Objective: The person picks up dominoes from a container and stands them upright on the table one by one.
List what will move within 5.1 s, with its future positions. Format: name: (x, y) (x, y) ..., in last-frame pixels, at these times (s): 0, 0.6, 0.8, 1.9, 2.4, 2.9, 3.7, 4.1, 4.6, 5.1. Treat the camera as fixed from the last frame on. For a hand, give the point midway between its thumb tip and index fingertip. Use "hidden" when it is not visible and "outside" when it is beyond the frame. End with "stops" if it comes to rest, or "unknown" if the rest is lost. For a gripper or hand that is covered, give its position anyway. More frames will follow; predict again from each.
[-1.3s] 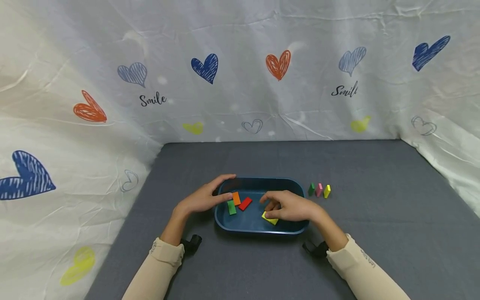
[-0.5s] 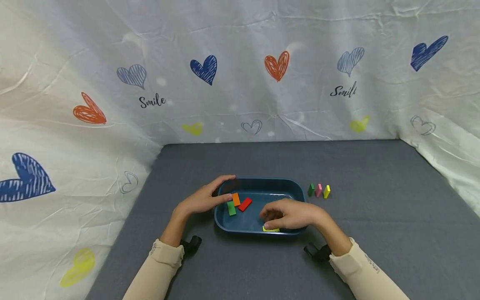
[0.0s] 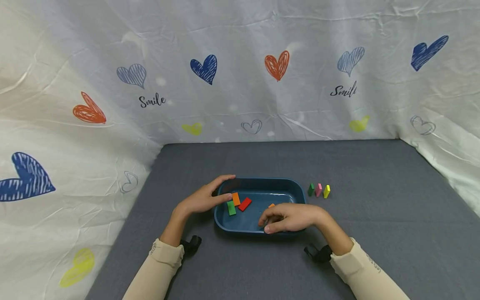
yellow domino: (270, 229) (269, 230) (268, 230) (312, 181) (336, 181) (336, 187) (334, 192) stops
right hand: (261, 228) (263, 229) (265, 229) (310, 184) (332, 180) (333, 186) (331, 191) (332, 191) (334, 180) (308, 180)

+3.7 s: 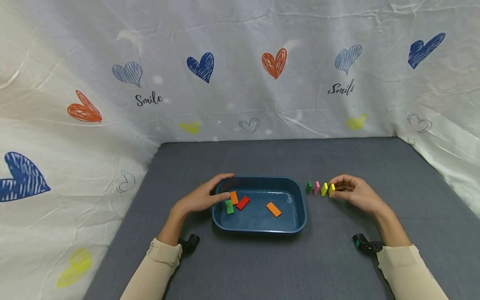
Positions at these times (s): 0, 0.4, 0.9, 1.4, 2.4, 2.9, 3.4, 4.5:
orange domino: (274, 209) (274, 209) (274, 209) (274, 209) (272, 208) (263, 211) (260, 217) hidden
right hand: (329, 190) (329, 189) (332, 178) (306, 178) (264, 204) (255, 207) (255, 211) (252, 223)

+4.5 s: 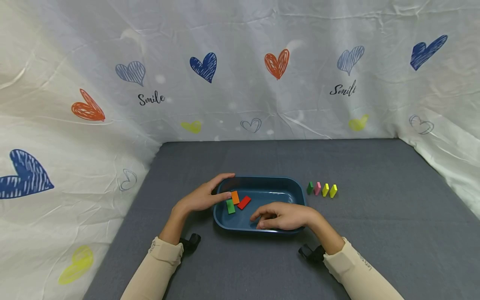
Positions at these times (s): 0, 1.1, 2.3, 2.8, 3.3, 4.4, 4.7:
orange domino: hidden (260, 228) (322, 182) (345, 181) (343, 190) stops
right hand: (253, 223) (257, 224) (317, 185) (340, 182) (339, 190) (337, 191) (340, 180)

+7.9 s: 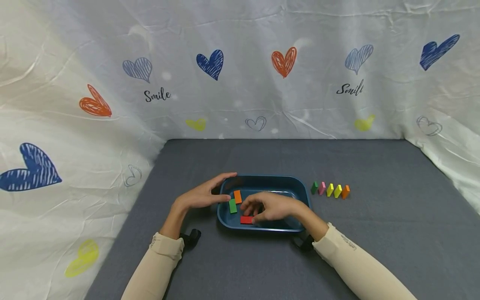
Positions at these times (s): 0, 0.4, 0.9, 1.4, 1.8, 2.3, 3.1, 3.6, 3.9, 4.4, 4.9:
red domino: (247, 220) (249, 225) (251, 225) (253, 225) (259, 220) (310, 179) (359, 188) (353, 192) stops
right hand: (244, 217) (246, 221) (247, 221) (251, 223) (257, 218) (308, 181) (355, 188) (350, 193) (350, 193) (355, 177) (283, 189)

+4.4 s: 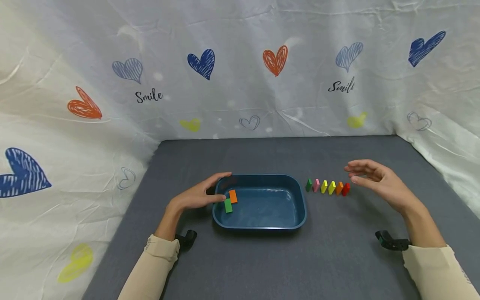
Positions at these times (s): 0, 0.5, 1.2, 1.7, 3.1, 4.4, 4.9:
green domino: (228, 205) (228, 205) (228, 205) (228, 205) (236, 224) (239, 224) (245, 224)
orange domino: (233, 196) (233, 196) (233, 196) (232, 200) (230, 218) stops
right hand: (347, 173) (277, 187) (233, 195) (228, 200) (231, 218) (237, 221) (243, 223)

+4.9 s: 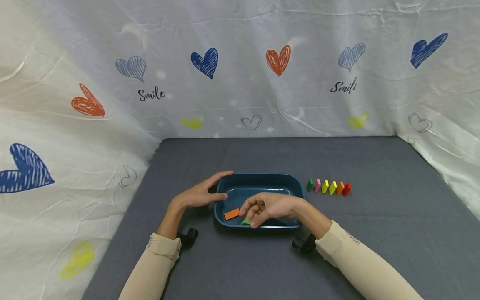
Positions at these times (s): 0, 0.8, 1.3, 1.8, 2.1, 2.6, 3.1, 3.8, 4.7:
green domino: (247, 223) (263, 211) (307, 186) (352, 174) (363, 174) (357, 188) stops
right hand: (244, 222) (261, 214) (304, 189) (348, 173) (359, 175) (354, 188) (352, 189) (348, 176) (273, 192)

